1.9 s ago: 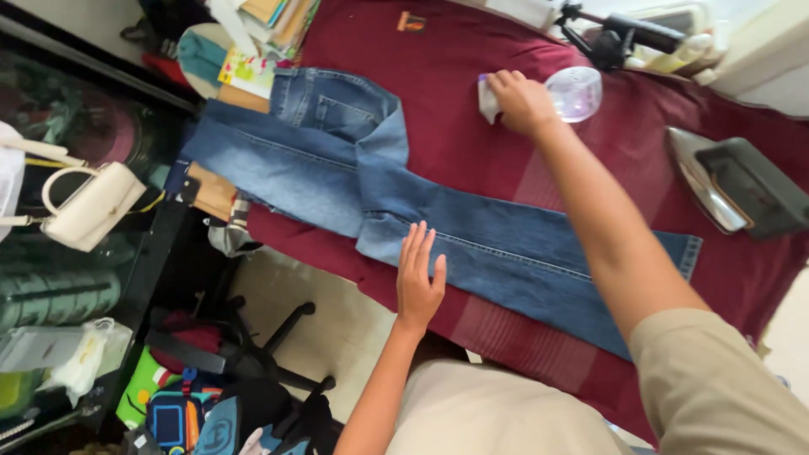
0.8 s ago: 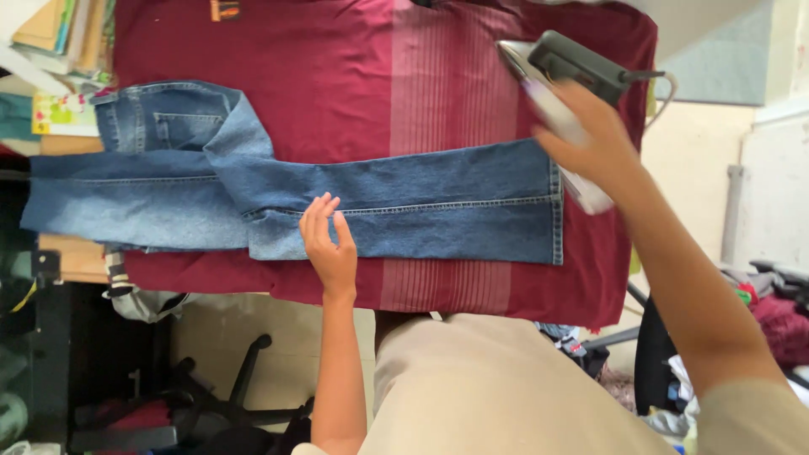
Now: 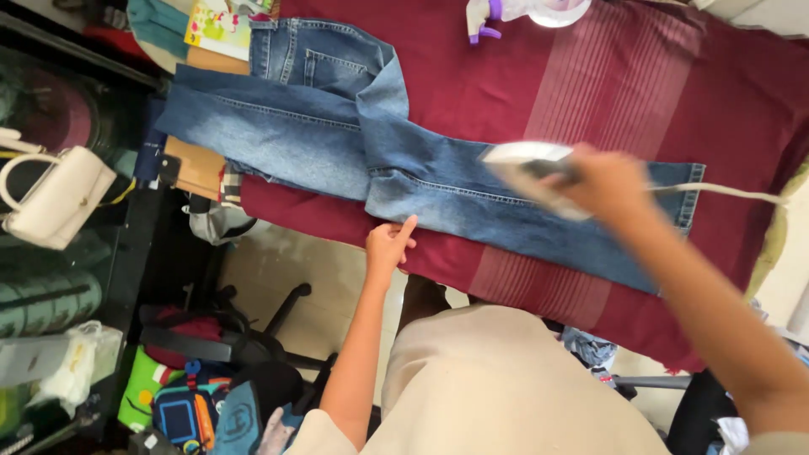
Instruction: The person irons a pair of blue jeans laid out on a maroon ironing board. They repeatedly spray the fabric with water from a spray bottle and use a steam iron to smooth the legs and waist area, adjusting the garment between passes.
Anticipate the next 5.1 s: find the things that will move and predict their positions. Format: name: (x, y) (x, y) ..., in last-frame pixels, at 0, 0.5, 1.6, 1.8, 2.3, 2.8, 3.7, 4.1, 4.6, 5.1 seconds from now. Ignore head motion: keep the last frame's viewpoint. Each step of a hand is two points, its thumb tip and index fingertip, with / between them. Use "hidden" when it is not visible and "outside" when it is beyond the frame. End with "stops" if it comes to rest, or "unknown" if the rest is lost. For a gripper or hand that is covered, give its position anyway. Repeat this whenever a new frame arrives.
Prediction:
blue jeans: (417, 174) (420, 170) (423, 178) (407, 177) (411, 172) (412, 177) (412, 177) (412, 177) (439, 182) (440, 185)
gray steam iron: (550, 177) (485, 196) (580, 276) (600, 250) (523, 178) (645, 232) (711, 144) (737, 139) stops
left hand: (414, 222)/(410, 235) (403, 211)/(404, 235) (458, 171)/(451, 149) (433, 145)/(420, 136) (427, 128)/(417, 130) (477, 185)/(479, 141) (494, 187)/(499, 145) (502, 191)/(508, 150) (510, 193)/(513, 156) (613, 219)/(609, 200)
right hand: (547, 184)/(577, 170) (466, 195)/(491, 186) (570, 287)/(582, 274) (589, 247)/(616, 247) (509, 175)/(533, 171) (651, 216)/(676, 237) (726, 129)/(768, 124) (750, 230)/(754, 229) (713, 258)/(744, 235) (661, 275)/(680, 240)

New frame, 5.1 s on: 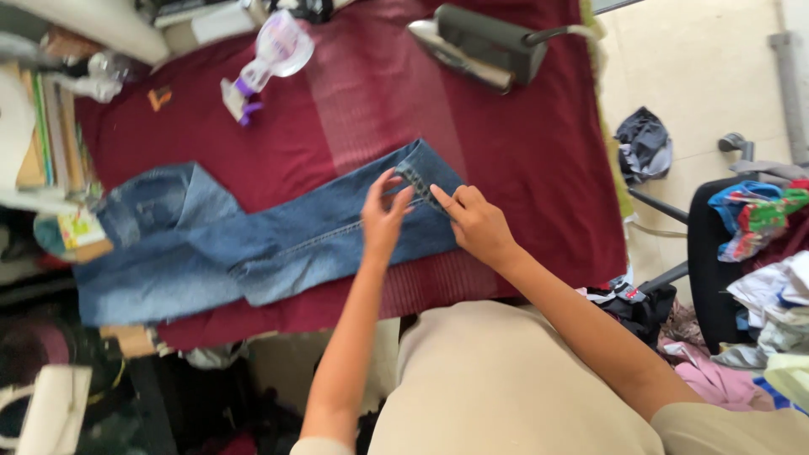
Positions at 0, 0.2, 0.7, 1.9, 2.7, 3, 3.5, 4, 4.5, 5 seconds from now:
blue jeans: (284, 243) (282, 241) (282, 244) (285, 251) (344, 205) (351, 205) (344, 180) (344, 180) (231, 219) (232, 218)
left hand: (404, 192)/(396, 177) (402, 182)/(409, 175) (400, 187)/(414, 178) (361, 217)/(341, 198) (441, 210)/(417, 177) (438, 242)/(425, 196) (403, 244)/(381, 214) (109, 343)/(118, 338) (3, 321)/(20, 323) (215, 269)/(212, 265)
right hand: (457, 218)/(435, 187) (449, 231)/(438, 202) (454, 222)/(456, 191) (525, 156)/(530, 165) (642, 153)/(637, 174) (625, 141)/(648, 141) (455, 166)/(463, 132) (243, 258)/(225, 228) (240, 257)/(220, 228) (374, 127)/(325, 127)

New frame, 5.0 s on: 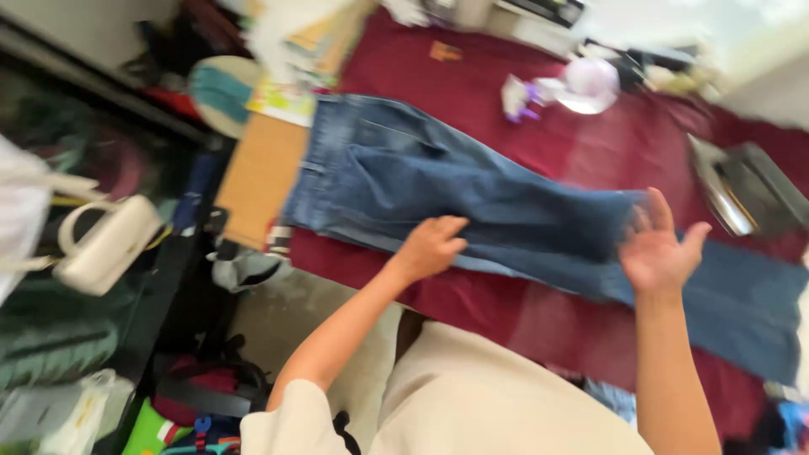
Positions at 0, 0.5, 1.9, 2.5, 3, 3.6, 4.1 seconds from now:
blue jeans: (506, 215) (505, 233) (519, 244) (533, 235) (533, 247) (511, 239) (511, 239)
clear spray bottle with purple trigger: (569, 88) (569, 88) (569, 88) (569, 88) (569, 88) (569, 88) (594, 94)
left hand: (459, 247)/(461, 243) (468, 265)/(477, 256) (497, 234)/(482, 210) (485, 193)/(471, 187) (594, 272)/(608, 256) (552, 229)/(544, 200) (565, 108)/(555, 109)
right hand: (699, 224)/(642, 195) (592, 259)/(606, 253) (725, 317)/(731, 332) (742, 287)/(749, 300) (692, 290)/(729, 273) (672, 243)/(705, 222) (655, 210)/(687, 167)

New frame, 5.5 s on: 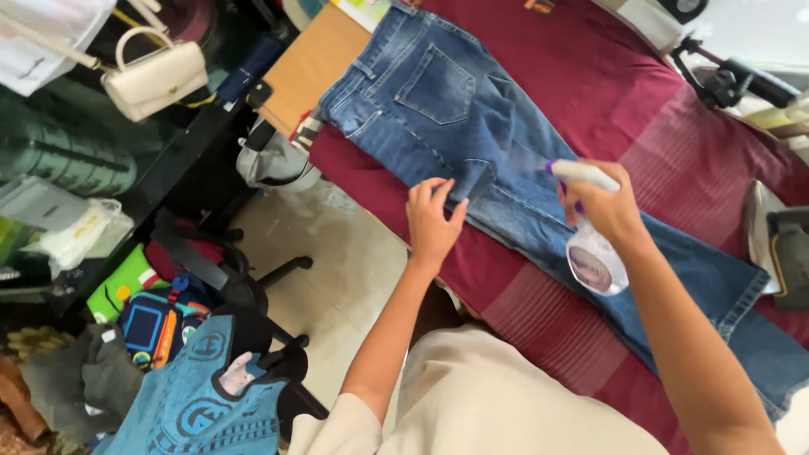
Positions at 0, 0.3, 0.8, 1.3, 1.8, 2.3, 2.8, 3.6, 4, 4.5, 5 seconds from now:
gray steam iron: (781, 246) (781, 246) (781, 246) (781, 246) (788, 261) (605, 223) (634, 219) (656, 328) (587, 280) (565, 253) (676, 348)
clear spray bottle with purple trigger: (590, 238) (646, 317) outside (730, 172) (680, 113) stops
left hand: (464, 204)/(453, 183) (468, 189)/(469, 164) (572, 206)/(587, 195) (540, 254)/(543, 255) (503, 219)/(498, 220) (491, 207)/(482, 218) (489, 205)/(479, 219) stops
right hand: (570, 192)/(556, 180) (644, 268)/(637, 261) (790, 413)/(780, 405) (765, 161)/(805, 126) outside (616, 209)/(642, 209) (643, 212)/(670, 212) (674, 328)/(691, 325) (598, 282)/(616, 281) (569, 256)/(587, 252) (697, 342)/(719, 341)

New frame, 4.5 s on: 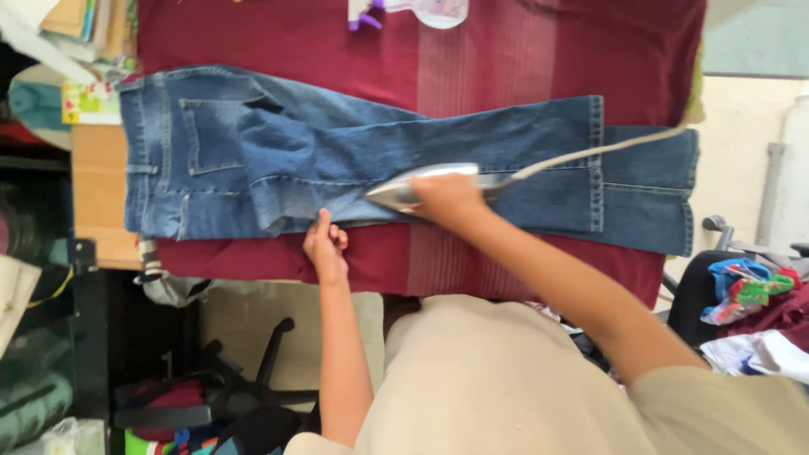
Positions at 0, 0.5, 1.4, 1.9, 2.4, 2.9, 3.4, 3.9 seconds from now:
gray steam iron: (427, 191) (562, 193) (426, 185) (518, 162) (459, 149) (434, 136) (596, 136) (594, 114)
left hand: (323, 211)/(326, 225) (325, 210)/(327, 225) (346, 168)/(339, 186) (361, 131)/(350, 136) (361, 131)/(350, 137) (360, 129)/(349, 137) (364, 128)/(353, 136) (366, 126)/(354, 135)
right hand: (410, 208)/(422, 191) (550, 194)/(567, 178) (422, 185)/(436, 169) (516, 164)/(529, 141) (451, 153)/(464, 133) (422, 142)/(438, 124) (586, 130)/(619, 132) (587, 103)/(618, 99)

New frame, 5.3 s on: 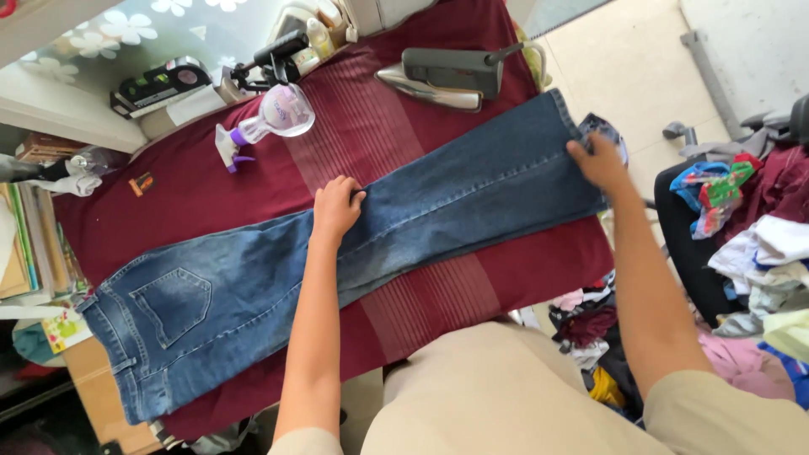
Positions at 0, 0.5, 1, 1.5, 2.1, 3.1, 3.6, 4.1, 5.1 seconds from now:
blue jeans: (354, 240) (363, 245) (367, 246) (334, 249) (334, 249) (315, 259) (297, 281) (297, 281) (259, 298)
gray steam iron: (442, 78) (442, 78) (442, 78) (415, 95) (313, 287) (354, 273) (347, 261) (325, 316) (155, 423)
left hand: (363, 195)/(356, 193) (367, 195)/(361, 193) (363, 199)/(350, 201) (268, 313)/(271, 311) (311, 307)/(321, 311) (351, 284)/(366, 286) (256, 356)/(275, 363) (179, 406)/(199, 409) (132, 426)/(143, 436)
right hand: (566, 144)/(583, 139) (576, 154)/(596, 149) (581, 154)/(603, 156) (433, 97)/(434, 51) (321, 278)/(325, 255) (354, 255)/(356, 232) (358, 261)/(367, 243) (327, 297)/(327, 274) (186, 409)/(183, 384)

